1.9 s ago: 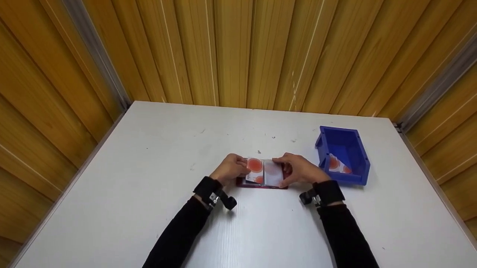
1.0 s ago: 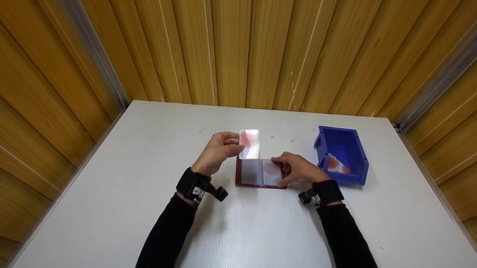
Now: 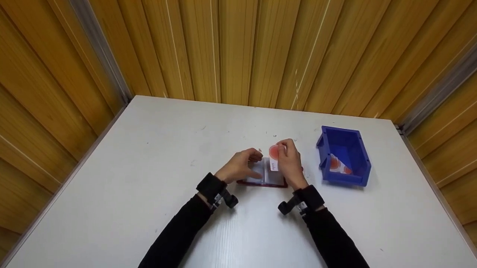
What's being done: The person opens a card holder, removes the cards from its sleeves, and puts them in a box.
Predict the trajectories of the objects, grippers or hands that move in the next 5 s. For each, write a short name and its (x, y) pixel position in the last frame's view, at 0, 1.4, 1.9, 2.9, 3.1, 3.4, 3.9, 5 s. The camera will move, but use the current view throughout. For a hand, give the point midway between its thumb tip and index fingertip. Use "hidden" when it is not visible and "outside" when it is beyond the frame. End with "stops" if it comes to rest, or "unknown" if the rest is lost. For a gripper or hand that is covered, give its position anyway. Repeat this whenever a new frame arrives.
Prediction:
white card with red circles: (276, 158) (334, 153) hidden hidden hidden (340, 167) stops
left hand: (267, 170) (262, 173) (262, 173) (262, 173) (262, 174) (262, 173) (262, 173) (260, 157)
right hand: (283, 147) (342, 148) (337, 154) (330, 128) (307, 138) (280, 172) (279, 173) (272, 162)

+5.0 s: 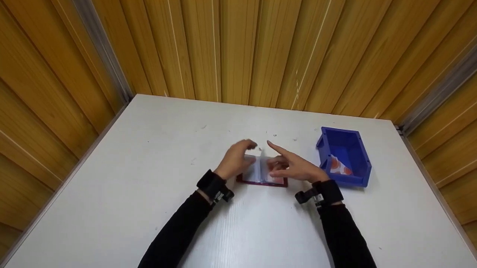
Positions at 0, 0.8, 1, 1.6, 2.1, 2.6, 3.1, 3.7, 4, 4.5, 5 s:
white card with red circles: (276, 170) (276, 170) (276, 170) (274, 170) (275, 171) (268, 169) (261, 167) (266, 158) (269, 159) (274, 159) hidden
left hand: (261, 156) (257, 171) (262, 171) (272, 163) (272, 167) (267, 167) (259, 163) (263, 155) (266, 156) (270, 160) (263, 172)
right hand: (272, 161) (280, 172) (282, 173) (282, 173) (281, 174) (280, 174) (280, 174) (281, 165) (275, 145) (280, 147) unknown

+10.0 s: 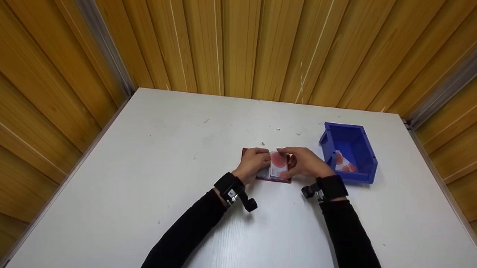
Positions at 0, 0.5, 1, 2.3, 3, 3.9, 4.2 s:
white card with red circles: (279, 165) (278, 165) (267, 163) (259, 144) (272, 155) (338, 139) (342, 144)
left hand: (275, 158) (279, 165) (268, 162) (259, 144) (276, 158) (266, 168) (266, 168)
right hand: (283, 165) (282, 167) (281, 168) (280, 152) (278, 141) (350, 125) (358, 131)

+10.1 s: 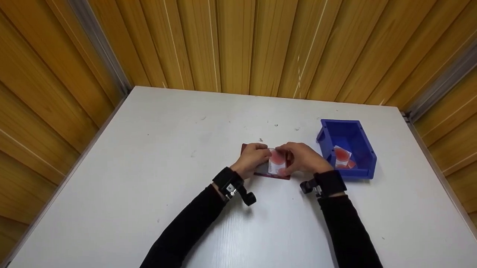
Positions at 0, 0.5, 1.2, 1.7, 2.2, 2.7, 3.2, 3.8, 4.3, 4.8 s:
white card with red circles: (277, 162) (278, 163) (278, 163) (278, 162) (274, 162) (261, 162) (260, 157) (266, 155) stops
left hand: (274, 153) (276, 155) (277, 156) (278, 158) (273, 156) (263, 157) (263, 152) (268, 149) stops

